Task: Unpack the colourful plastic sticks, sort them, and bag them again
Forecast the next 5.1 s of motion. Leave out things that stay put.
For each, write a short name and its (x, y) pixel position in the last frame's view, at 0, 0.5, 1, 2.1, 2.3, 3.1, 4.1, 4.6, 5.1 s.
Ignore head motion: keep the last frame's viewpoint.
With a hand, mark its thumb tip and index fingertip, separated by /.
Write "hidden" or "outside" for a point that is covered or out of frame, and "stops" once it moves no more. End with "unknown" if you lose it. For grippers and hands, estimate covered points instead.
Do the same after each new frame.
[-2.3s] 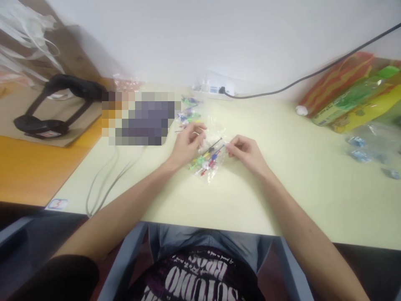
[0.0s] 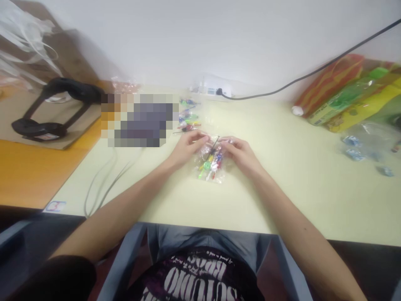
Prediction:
clear bag of colourful sticks: (211, 161) (210, 165) (210, 166) (215, 164) (214, 164) (212, 171) (277, 129) (278, 121) (279, 120)
clear plastic bag: (193, 125) (193, 125) (193, 125) (193, 125) (193, 125) (193, 125) (195, 125) (196, 127) (206, 142)
left hand: (209, 139)/(209, 140) (210, 139)/(209, 143) (211, 138)/(208, 142) (208, 138)/(208, 140) (206, 135)/(208, 136) (214, 147)/(213, 148) (196, 140)/(201, 134) (196, 143)/(200, 138) (205, 154)/(204, 131)
right hand: (222, 144)/(218, 143) (219, 145)/(218, 148) (221, 145)/(222, 146) (228, 144)/(226, 141) (229, 146)/(225, 146) (225, 145)/(222, 146) (293, 134)/(294, 132) (297, 122)/(300, 123) (231, 141)/(228, 136)

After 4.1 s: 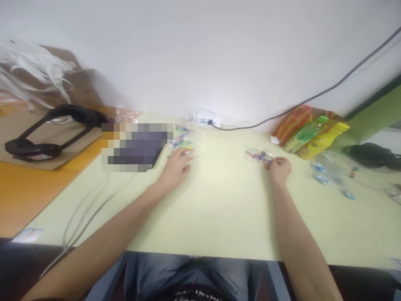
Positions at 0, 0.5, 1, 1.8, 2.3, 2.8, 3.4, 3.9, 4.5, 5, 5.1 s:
clear plastic bag: (189, 151) (190, 153) (199, 167) (203, 173) (210, 185) (200, 171) (192, 159) (191, 159) (185, 159) stops
yellow plastic stick: hidden hidden hidden hidden (211, 186) (241, 211) (241, 211) (243, 208) (293, 199) (249, 179) (238, 176)
yellow plastic disc: hidden hidden hidden hidden hidden (236, 210) (236, 210) (240, 207) (291, 201) (247, 183) (235, 177)
black plastic stick: hidden hidden hidden hidden (202, 189) (216, 204) (216, 204) (216, 204) (237, 197) (242, 191) (242, 191)
black plastic disc: hidden hidden hidden hidden hidden (217, 201) (217, 201) (217, 201) (235, 195) (239, 193) (240, 193)
red plastic stick: hidden hidden hidden hidden (204, 184) (228, 206) (228, 206) (228, 206) (245, 197) (249, 194) (250, 193)
red plastic disc: hidden hidden hidden hidden hidden (226, 205) (226, 205) (226, 205) (241, 195) (247, 193) (247, 192)
blue plastic stick with disc: hidden hidden hidden hidden hidden (220, 184) (220, 184) (220, 184) (240, 183) (245, 179) (245, 179)
left hand: (189, 165)/(195, 160) (189, 167)/(194, 163) (197, 178)/(197, 157) (196, 182)/(202, 166) (194, 182)/(211, 173) unknown
right hand: (273, 161)/(274, 159) (275, 151)/(278, 152) (220, 167)/(218, 162) (226, 170)/(225, 162) (229, 163)/(228, 161) (238, 170)/(230, 165) (252, 206)/(250, 209) (246, 214)/(249, 222) (281, 207)/(280, 213) (250, 194)/(252, 204) (240, 186)/(241, 196)

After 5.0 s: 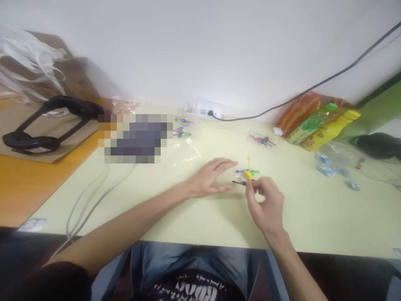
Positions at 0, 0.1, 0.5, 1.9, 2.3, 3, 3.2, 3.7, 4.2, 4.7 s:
yellow plastic stick: (249, 171) (237, 167) (205, 170) (229, 160) (204, 180) (201, 184) stops
yellow plastic disc: (247, 175) (235, 168) (202, 168) (193, 161) (198, 174) stops
black plastic stick: (240, 183) (240, 183) (240, 183) (240, 183) (240, 183) (240, 183) (238, 181) (228, 183) (208, 166) (217, 171)
black plastic disc: (239, 185) (240, 185) (244, 182) (244, 182) (244, 182) hidden hidden hidden (215, 168) (219, 170)
left hand: (232, 190)/(239, 165) (221, 192)/(226, 163) (205, 174)/(205, 172) (198, 164)/(194, 170) (200, 177)/(202, 174) (198, 178)/(203, 174) (198, 179)/(203, 176) (204, 182)/(204, 177) (201, 181)/(204, 182) (202, 181)/(206, 178)
right hand: (250, 185)/(252, 196) (239, 178)/(241, 187) (207, 177)/(207, 182) (227, 167)/(228, 179) (206, 183)/(208, 193) (249, 182)/(248, 184) (244, 186)/(242, 184) (233, 187)/(234, 193) (217, 159)/(218, 165) (220, 160)/(221, 165)

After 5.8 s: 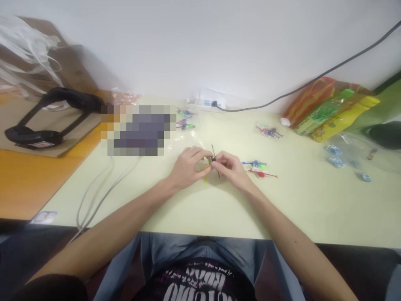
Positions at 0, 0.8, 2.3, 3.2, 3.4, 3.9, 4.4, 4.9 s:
black plastic stick: (216, 161) (212, 160) (226, 169) (218, 178) stops
black plastic disc: (212, 159) (209, 161) (217, 169) hidden hidden hidden hidden hidden
red plastic stick: (263, 174) (263, 174) (263, 174) (265, 175) (269, 176) (245, 170) (240, 172) (239, 175)
red plastic disc: (261, 175) (261, 175) (261, 175) (262, 174) (267, 175) (244, 174) (238, 176) (237, 178)
left hand: (212, 165)/(212, 160) (213, 164)/(208, 163) (217, 172)/(220, 169) (218, 171)/(223, 166) (218, 169)/(223, 165) (246, 181)/(243, 168) (237, 181)/(239, 176) (239, 183)/(237, 179)
right hand: (213, 163)/(218, 167) (216, 166)/(217, 172) (227, 176)/(231, 184) (270, 182)/(269, 181) (272, 183)/(271, 184) (247, 185)/(247, 189) (240, 186)/(239, 188) (241, 184)/(240, 190)

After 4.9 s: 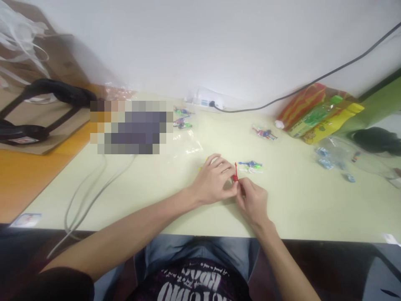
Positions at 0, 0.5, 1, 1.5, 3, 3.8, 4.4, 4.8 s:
red plastic stick: (237, 175) (235, 173) (236, 174) (241, 173) (229, 177) stops
red plastic disc: (234, 178) (234, 178) (234, 177) (229, 170) stops
left hand: (236, 183)/(235, 179) (236, 182)/(232, 180) (235, 181)/(232, 181) (230, 173)/(229, 171) (225, 176)/(225, 172) (223, 175)/(224, 172) (225, 176)/(226, 171) (229, 175)/(231, 171)
right hand: (239, 185)/(237, 190) (237, 184)/(237, 192) (237, 185)/(237, 194) (245, 184)/(246, 194) (233, 182)/(237, 189) stops

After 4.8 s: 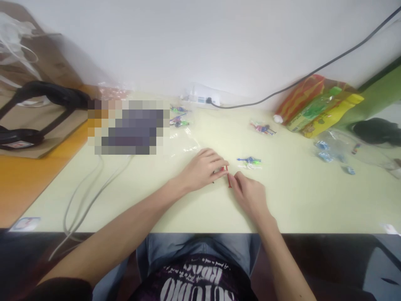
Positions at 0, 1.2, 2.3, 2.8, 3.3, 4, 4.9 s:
left hand: (227, 172)/(229, 168) (228, 171)/(229, 170) (228, 170)/(224, 172) (227, 169)/(209, 174) (226, 167)/(209, 174) (216, 163)/(209, 177) (218, 163)/(210, 178)

